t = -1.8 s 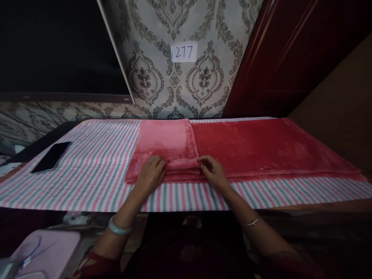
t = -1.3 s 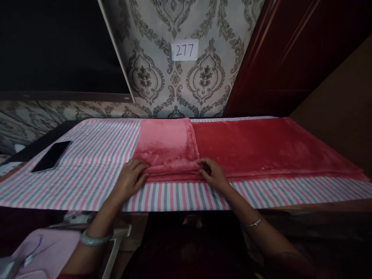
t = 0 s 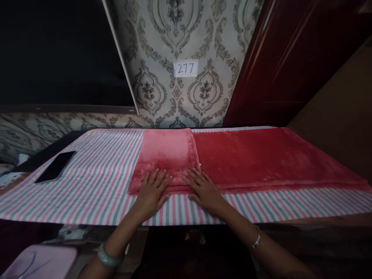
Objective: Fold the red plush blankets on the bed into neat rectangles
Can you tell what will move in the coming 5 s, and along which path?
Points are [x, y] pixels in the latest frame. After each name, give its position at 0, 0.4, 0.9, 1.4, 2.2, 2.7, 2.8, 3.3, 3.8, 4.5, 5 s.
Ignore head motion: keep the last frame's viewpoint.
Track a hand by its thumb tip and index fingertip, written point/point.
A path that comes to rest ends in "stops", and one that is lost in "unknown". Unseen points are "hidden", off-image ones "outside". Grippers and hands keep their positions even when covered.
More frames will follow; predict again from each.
red plush blanket: [226, 159] [225, 158] [227, 159] [222, 158] [219, 159] [216, 159] [215, 159] [218, 160] [219, 165] [220, 163] [203, 146]
left hand: [168, 193]/[172, 177] [167, 184]/[172, 179] [169, 180]/[175, 177] [173, 167]/[179, 160] [186, 137]/[187, 132] [188, 139]/[189, 133] [187, 138]/[188, 131] [141, 148]/[140, 148] [138, 197]/[135, 178] [135, 194]/[134, 177] [134, 200]/[135, 183]
right hand: [189, 193]/[182, 178] [195, 183]/[187, 176] [199, 178]/[188, 174] [189, 167]/[183, 158] [180, 179]/[172, 164] [182, 182]/[173, 167] [183, 182]/[173, 167] [183, 179]/[174, 168] [184, 184]/[179, 171] [185, 167]/[182, 168] [157, 134]/[154, 133]

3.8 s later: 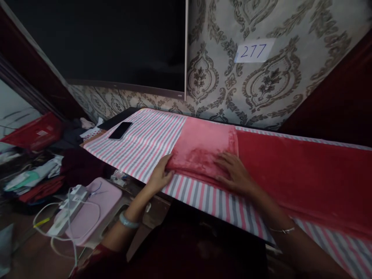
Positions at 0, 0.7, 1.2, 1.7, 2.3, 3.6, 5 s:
red plush blanket: [266, 169] [269, 168] [249, 144] [240, 134] [244, 136] [264, 153] [232, 150]
left hand: [172, 171]/[172, 154] [170, 168]/[171, 153] [167, 172]/[171, 159] [167, 173]/[172, 161] [163, 168]/[164, 158] [173, 155]/[173, 149] [174, 156]/[172, 152]
right hand: [216, 175]/[213, 161] [222, 160]/[217, 159] [197, 120]/[194, 119] [186, 120]/[190, 121] [187, 118]/[187, 118] [198, 128]/[197, 122] [213, 118]/[217, 118]

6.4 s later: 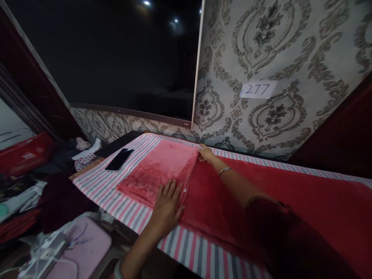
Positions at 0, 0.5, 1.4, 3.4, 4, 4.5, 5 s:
red plush blanket: [218, 195] [214, 190] [214, 201] [207, 189] [209, 186] [221, 185] [219, 188]
left hand: [180, 205]/[182, 185] [180, 207]/[179, 194] [177, 204]/[176, 187] [221, 165]/[221, 157] [220, 164]/[218, 157] [222, 162]/[220, 155] [235, 167]/[230, 157]

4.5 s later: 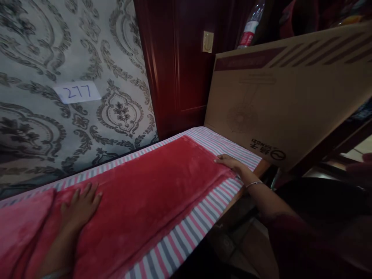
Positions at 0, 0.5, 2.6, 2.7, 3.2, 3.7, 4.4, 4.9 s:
red plush blanket: [102, 221] [103, 225] [59, 278] [69, 269] [65, 270] [55, 249] [45, 261] [39, 273]
left hand: [97, 192]/[96, 184] [106, 191]/[102, 181] unknown
right hand: [211, 162]/[217, 163] [214, 166]/[219, 165] [109, 266]/[91, 256] [109, 267]/[91, 257] outside/[75, 277] [184, 212]/[180, 194] [184, 212]/[172, 199] [178, 226]/[169, 212]

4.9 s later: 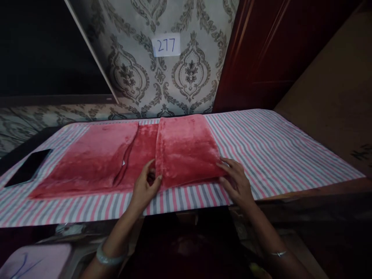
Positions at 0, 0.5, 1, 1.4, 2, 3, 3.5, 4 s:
left hand: [161, 174]/[155, 159] [162, 166]/[163, 159] [165, 151]/[169, 141] [161, 168]/[164, 167] [158, 176]/[165, 173] [160, 175]/[167, 170] unknown
right hand: [220, 177]/[216, 163] [216, 170]/[211, 162] [217, 164]/[216, 164] [225, 166]/[219, 165] [227, 171]/[219, 169] [177, 177]/[169, 162] [170, 192]/[160, 173] [171, 181]/[163, 169]

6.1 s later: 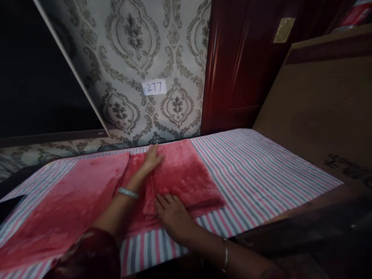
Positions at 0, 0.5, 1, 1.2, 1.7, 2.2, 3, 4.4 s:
left hand: [162, 156]/[159, 144] [175, 200]/[172, 181] [169, 159]/[165, 151] [169, 153]/[163, 146] [171, 158]/[162, 152] [169, 162]/[163, 155] [173, 197]/[173, 180] [148, 216]/[157, 204]
right hand: [159, 212]/[154, 204] [196, 198]/[193, 181] [183, 154]/[180, 145] [176, 150]/[176, 142] [178, 155]/[180, 149] [186, 161]/[186, 152] [195, 183]/[191, 170] [211, 200]/[197, 192]

